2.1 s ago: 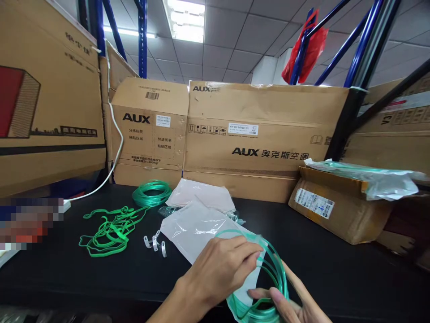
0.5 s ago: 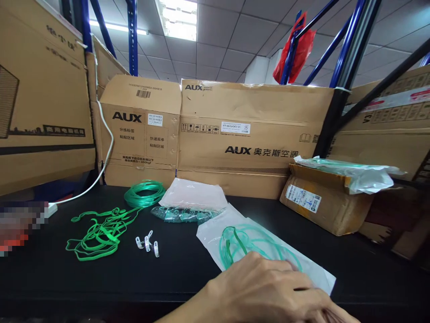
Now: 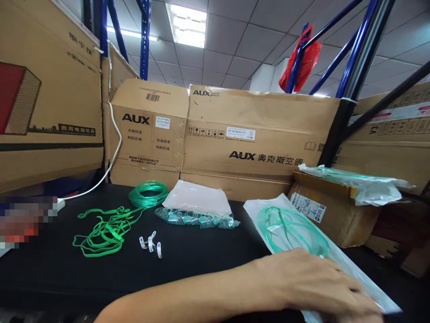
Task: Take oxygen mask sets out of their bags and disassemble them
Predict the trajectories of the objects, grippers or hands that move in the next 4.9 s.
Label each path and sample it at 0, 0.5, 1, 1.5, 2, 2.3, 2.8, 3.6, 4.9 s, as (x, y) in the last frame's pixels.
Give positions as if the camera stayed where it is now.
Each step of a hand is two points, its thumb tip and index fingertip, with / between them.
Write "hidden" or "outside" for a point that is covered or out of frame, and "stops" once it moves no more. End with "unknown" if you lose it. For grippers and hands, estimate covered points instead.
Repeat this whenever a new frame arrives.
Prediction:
white and clear packaging bag: (306, 247) (282, 246) (275, 244) (254, 223) (247, 222) (251, 221) stops
coiled green oxygen tubing: (293, 235) (269, 232) (266, 229) (255, 218) (241, 211) stops
clear green oxygen mask: (228, 223) (228, 223) (233, 218) (246, 247) (219, 253) (218, 259) (218, 257) (203, 245) (203, 243)
left hand: (346, 296)/(373, 312) (276, 256)/(268, 240) (240, 223)/(237, 213) (251, 257)/(253, 236) (223, 273)/(227, 243) (193, 235)/(192, 237) (159, 261)/(161, 253) (194, 225)/(195, 233) (198, 225)/(199, 230)

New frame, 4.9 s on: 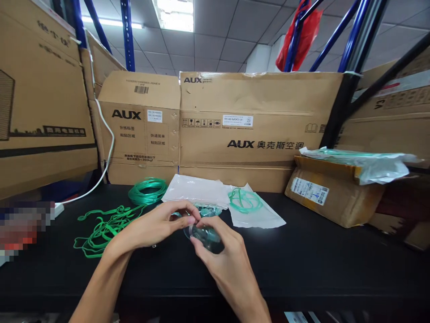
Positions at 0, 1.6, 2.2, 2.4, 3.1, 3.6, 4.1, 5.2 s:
clear green oxygen mask: (205, 235) (200, 224) (210, 226) (218, 228) (214, 230) (214, 231) (218, 228) (227, 234)
metal nose clip: (191, 228) (199, 210) (209, 216) (216, 217) (214, 220) (216, 222) (223, 222) (227, 240)
left hand: (198, 218)/(200, 223) (202, 205)/(201, 214) (210, 216)/(205, 223) (215, 216)/(210, 223) (215, 219)/(220, 214) (215, 223)/(217, 223) (219, 226)/(220, 227) (225, 245)/(229, 241)
right hand: (196, 238)/(194, 228) (242, 223)/(242, 224) (208, 227)/(216, 220) (209, 235)/(219, 225) (213, 221)/(213, 225) (214, 222)/(215, 231) (222, 224)/(218, 232) (223, 244)/(228, 246)

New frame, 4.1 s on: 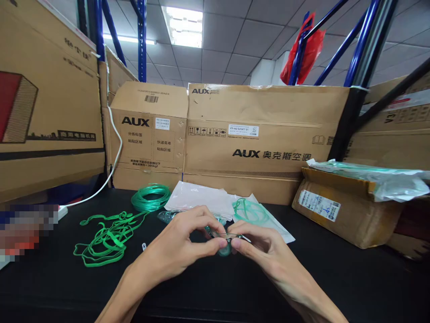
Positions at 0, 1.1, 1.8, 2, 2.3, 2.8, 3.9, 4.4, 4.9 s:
clear green oxygen mask: (224, 243) (234, 251) (235, 252) (235, 250) (235, 253) (233, 257) (231, 259) (230, 254) (228, 250)
metal nose clip: (230, 237) (234, 257) (237, 258) (237, 257) (236, 259) (235, 269) (232, 270) (232, 263) (230, 259)
left hand: (225, 240)/(226, 242) (232, 263)/(236, 259) (237, 264)/(236, 256) (237, 261)/(236, 256) (235, 264)/(234, 259) (232, 269)/(231, 261) (230, 259)/(230, 267) (227, 253)/(231, 260) (223, 250)/(229, 252)
right hand: (229, 239)/(224, 247) (229, 262)/(235, 265) (237, 258)/(240, 267) (237, 257)/(239, 265) (234, 261)/(239, 268) (234, 268)/(237, 281) (228, 264)/(234, 281) (228, 260)/(231, 270) (226, 254)/(227, 264)

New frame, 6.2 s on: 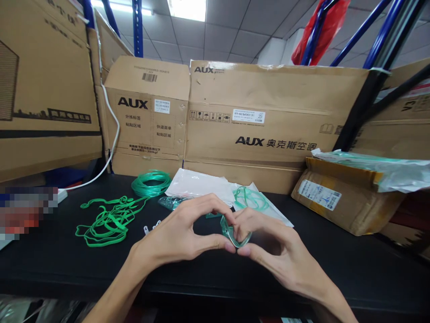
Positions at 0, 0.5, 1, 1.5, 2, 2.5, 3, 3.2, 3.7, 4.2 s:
clear green oxygen mask: (236, 234) (236, 241) (241, 244) (239, 250) (240, 247) (244, 246) (244, 247) (244, 249) (237, 239) (239, 231)
metal nose clip: (237, 245) (236, 251) (238, 247) (242, 260) (245, 256) (249, 257) (246, 258) (243, 259) (235, 249) (240, 241)
left hand: (237, 249)/(237, 226) (228, 230)/(234, 241) (231, 232)/(240, 239) (224, 257)/(236, 258) (237, 259)/(239, 251) (248, 260)/(244, 251) (244, 269)/(241, 253) (243, 269)/(241, 253) (238, 248)/(236, 250) (241, 246)/(240, 241)
right hand: (235, 247)/(239, 248) (230, 255)/(236, 249) (240, 250)/(237, 251) (241, 263)/(236, 258) (245, 263)/(245, 261) (249, 265)/(252, 267) (248, 258)/(248, 266) (245, 260)/(244, 257) (247, 241)/(239, 236) (247, 234)/(240, 238)

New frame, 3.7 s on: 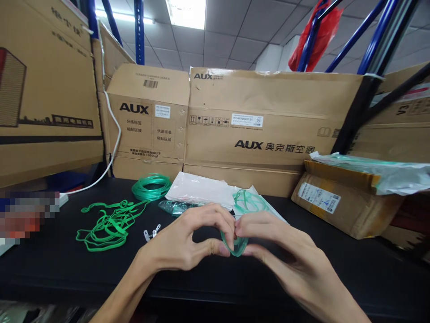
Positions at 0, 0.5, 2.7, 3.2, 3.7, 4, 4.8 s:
clear green oxygen mask: (236, 243) (242, 237) (250, 252) (251, 253) (250, 252) (256, 253) (250, 250)
metal nose clip: (234, 253) (238, 245) (238, 241) (241, 242) (242, 240) (247, 240) hidden
green elastic strap: hidden hidden hidden (119, 220) (141, 177) (211, 204) (218, 244)
left hand: (237, 252)/(234, 254) (240, 250)/(238, 245) unknown
right hand: (245, 245)/(237, 239) (246, 238)/(238, 242) (238, 250)/(232, 228) (240, 253)/(235, 232) (240, 252)/(235, 231) (247, 252)/(242, 229) (222, 245)/(215, 241)

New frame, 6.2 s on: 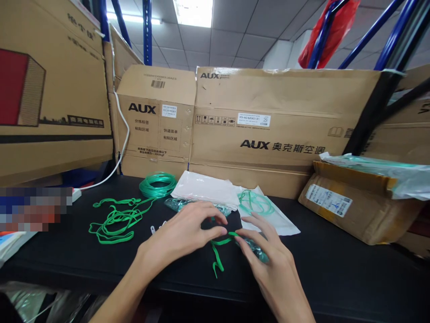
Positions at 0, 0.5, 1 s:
left hand: (226, 230)/(226, 226) (230, 235)/(229, 236) (241, 239)/(246, 238)

